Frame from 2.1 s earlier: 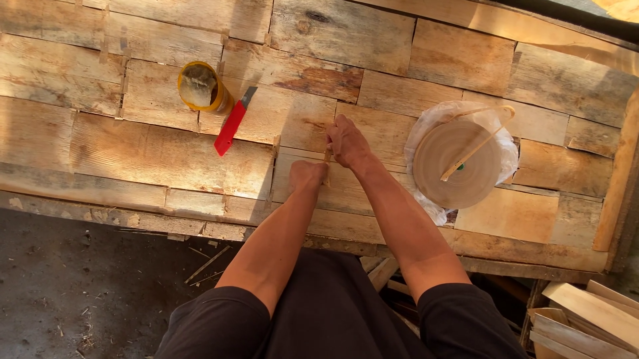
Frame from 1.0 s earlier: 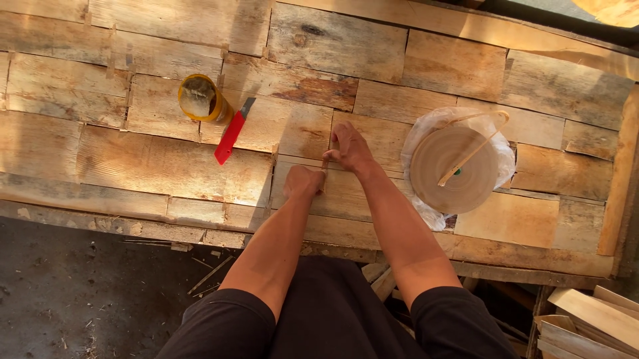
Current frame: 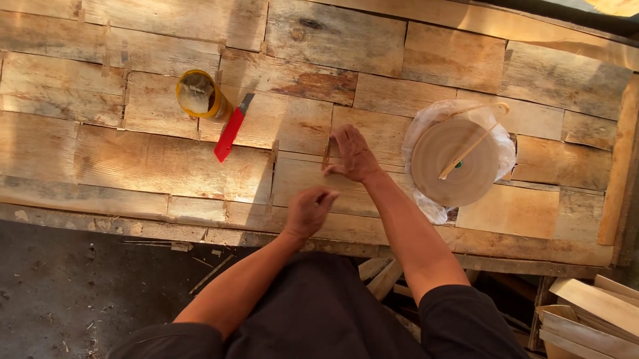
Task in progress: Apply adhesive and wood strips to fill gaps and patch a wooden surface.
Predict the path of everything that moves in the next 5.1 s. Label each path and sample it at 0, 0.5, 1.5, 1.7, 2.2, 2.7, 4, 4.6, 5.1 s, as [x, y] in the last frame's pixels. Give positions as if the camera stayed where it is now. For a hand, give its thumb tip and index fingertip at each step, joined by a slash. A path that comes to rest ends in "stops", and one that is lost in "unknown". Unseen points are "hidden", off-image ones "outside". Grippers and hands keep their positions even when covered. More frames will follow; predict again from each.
small brown tape piece: hidden hidden hidden hidden [343, 177] [353, 170] [343, 116] stops
left hand: [339, 198]/[334, 200] [246, 210]/[255, 214] [269, 210]/[269, 207] [300, 197]/[296, 191] [342, 181]/[340, 179] [354, 166]/[353, 166] [342, 117]/[340, 127] [342, 117]/[340, 126] [341, 111]/[340, 125]
right hand: [322, 176]/[332, 138] [311, 118]/[309, 120] [323, 141]/[312, 149] [319, 153]/[315, 154] [350, 168]/[342, 156] [355, 161]/[361, 153] [346, 103]/[349, 88] [339, 105]/[344, 89] [335, 108]/[355, 88]

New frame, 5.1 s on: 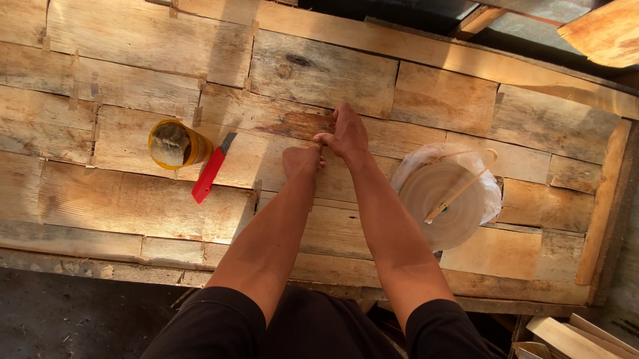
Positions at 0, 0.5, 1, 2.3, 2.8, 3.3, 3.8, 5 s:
left hand: [320, 143]/[319, 157] [320, 149]/[318, 158] [318, 151]/[318, 158] [259, 224]/[261, 224] [249, 230]/[260, 206] [260, 242]/[280, 223] [255, 258]/[271, 236] [243, 239]/[227, 216]
right hand: [314, 137]/[337, 118] [320, 140]/[336, 119] [316, 147]/[335, 119] [309, 141]/[328, 110] [323, 169]/[324, 167] [297, 218]/[290, 221] [279, 230]/[277, 233] [254, 222]/[258, 222]

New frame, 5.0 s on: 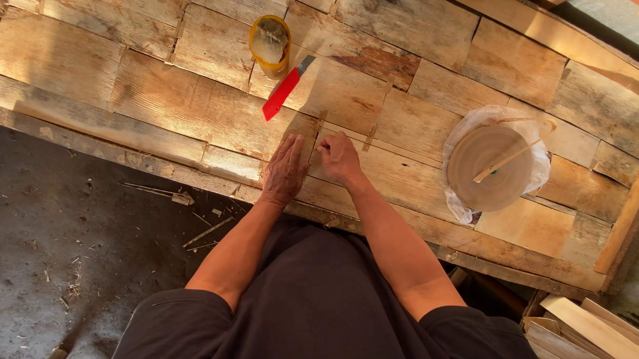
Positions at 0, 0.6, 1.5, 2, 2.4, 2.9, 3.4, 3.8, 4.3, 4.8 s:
left hand: [307, 164]/[299, 136] [306, 163]/[308, 145] [304, 167]/[310, 147] [307, 167]/[301, 149] [305, 166]/[301, 148] [311, 167]/[314, 160] [318, 207]/[322, 196] [326, 148]/[320, 124] [349, 152]/[335, 102] [338, 171]/[327, 122]
right hand: [319, 148]/[322, 151] [316, 148]/[321, 151] [336, 158]/[336, 130] [334, 174]/[328, 144] [325, 173]/[318, 146] [320, 160]/[318, 155] [318, 199]/[325, 195] [354, 195]/[359, 210] [390, 202]/[413, 187] [389, 201]/[411, 186]

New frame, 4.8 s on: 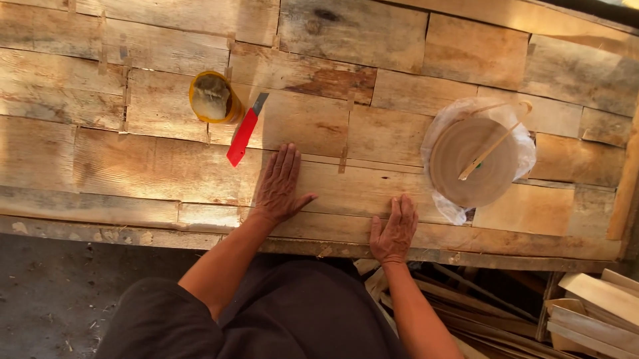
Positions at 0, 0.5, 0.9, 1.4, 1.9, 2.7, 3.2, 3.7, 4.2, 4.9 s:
left hand: [318, 199]/[297, 153] [311, 187]/[275, 155] [313, 185]/[288, 151] [307, 181]/[276, 151] [303, 171]/[284, 132] [312, 154]/[304, 115] [319, 197]/[306, 150] [365, 180]/[346, 133] [373, 141]/[353, 98] [368, 106]/[345, 58]

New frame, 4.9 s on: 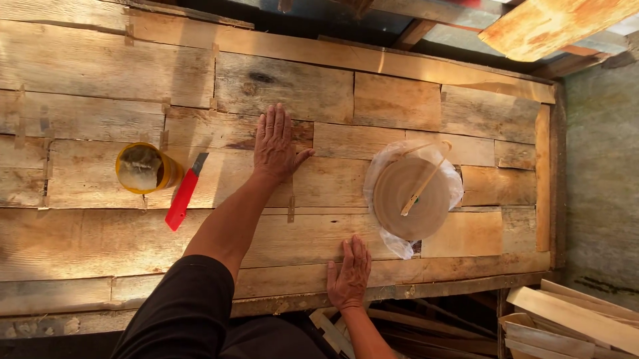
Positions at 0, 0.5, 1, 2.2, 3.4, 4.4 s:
long tan paper tape strip: [423, 184] [423, 184] [423, 184] [423, 184] [419, 194] [418, 134]
left hand: [314, 151]/[286, 110] [314, 150]/[284, 109] [305, 143]/[283, 102] [320, 83]/[295, 44] [355, 249]/[341, 264] [372, 232]/[361, 217]
right hand: [332, 260]/[346, 239] [331, 260]/[345, 239] [329, 258]/[344, 237] [329, 258]/[342, 237] [432, 183]/[428, 180] [439, 127]/[427, 123]

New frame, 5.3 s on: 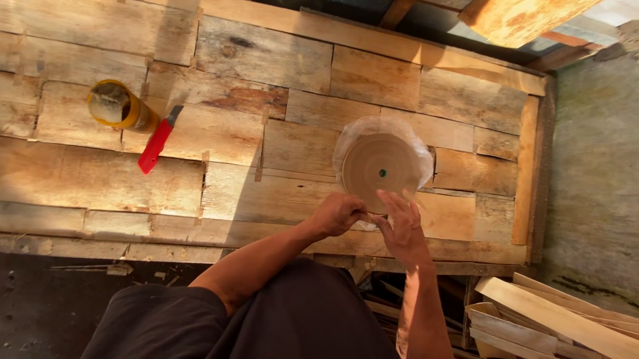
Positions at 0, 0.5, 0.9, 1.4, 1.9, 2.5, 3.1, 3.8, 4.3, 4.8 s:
long tan paper tape strip: [373, 213] [369, 210] [372, 210] [363, 213] [359, 220] [296, 201] [152, 167] [61, 102] [72, 109] [3, 104]
left hand: [364, 218]/[363, 215] [367, 212]/[364, 211] [372, 206]/[369, 214] [353, 198]/[335, 166] [259, 170]/[208, 149] [170, 142]/[156, 143] [140, 150]/[151, 160] [93, 115]/[53, 105] [86, 107]/[68, 108] [64, 108]/[50, 108]
right hand: [374, 216]/[379, 190] [372, 209]/[375, 209] [373, 209]/[372, 213] [380, 202]/[380, 189] [363, 208]/[374, 197] [300, 193]/[303, 192] [179, 171]/[184, 172] [100, 118]/[113, 103] [96, 122]/[104, 105] [73, 118]/[73, 97]

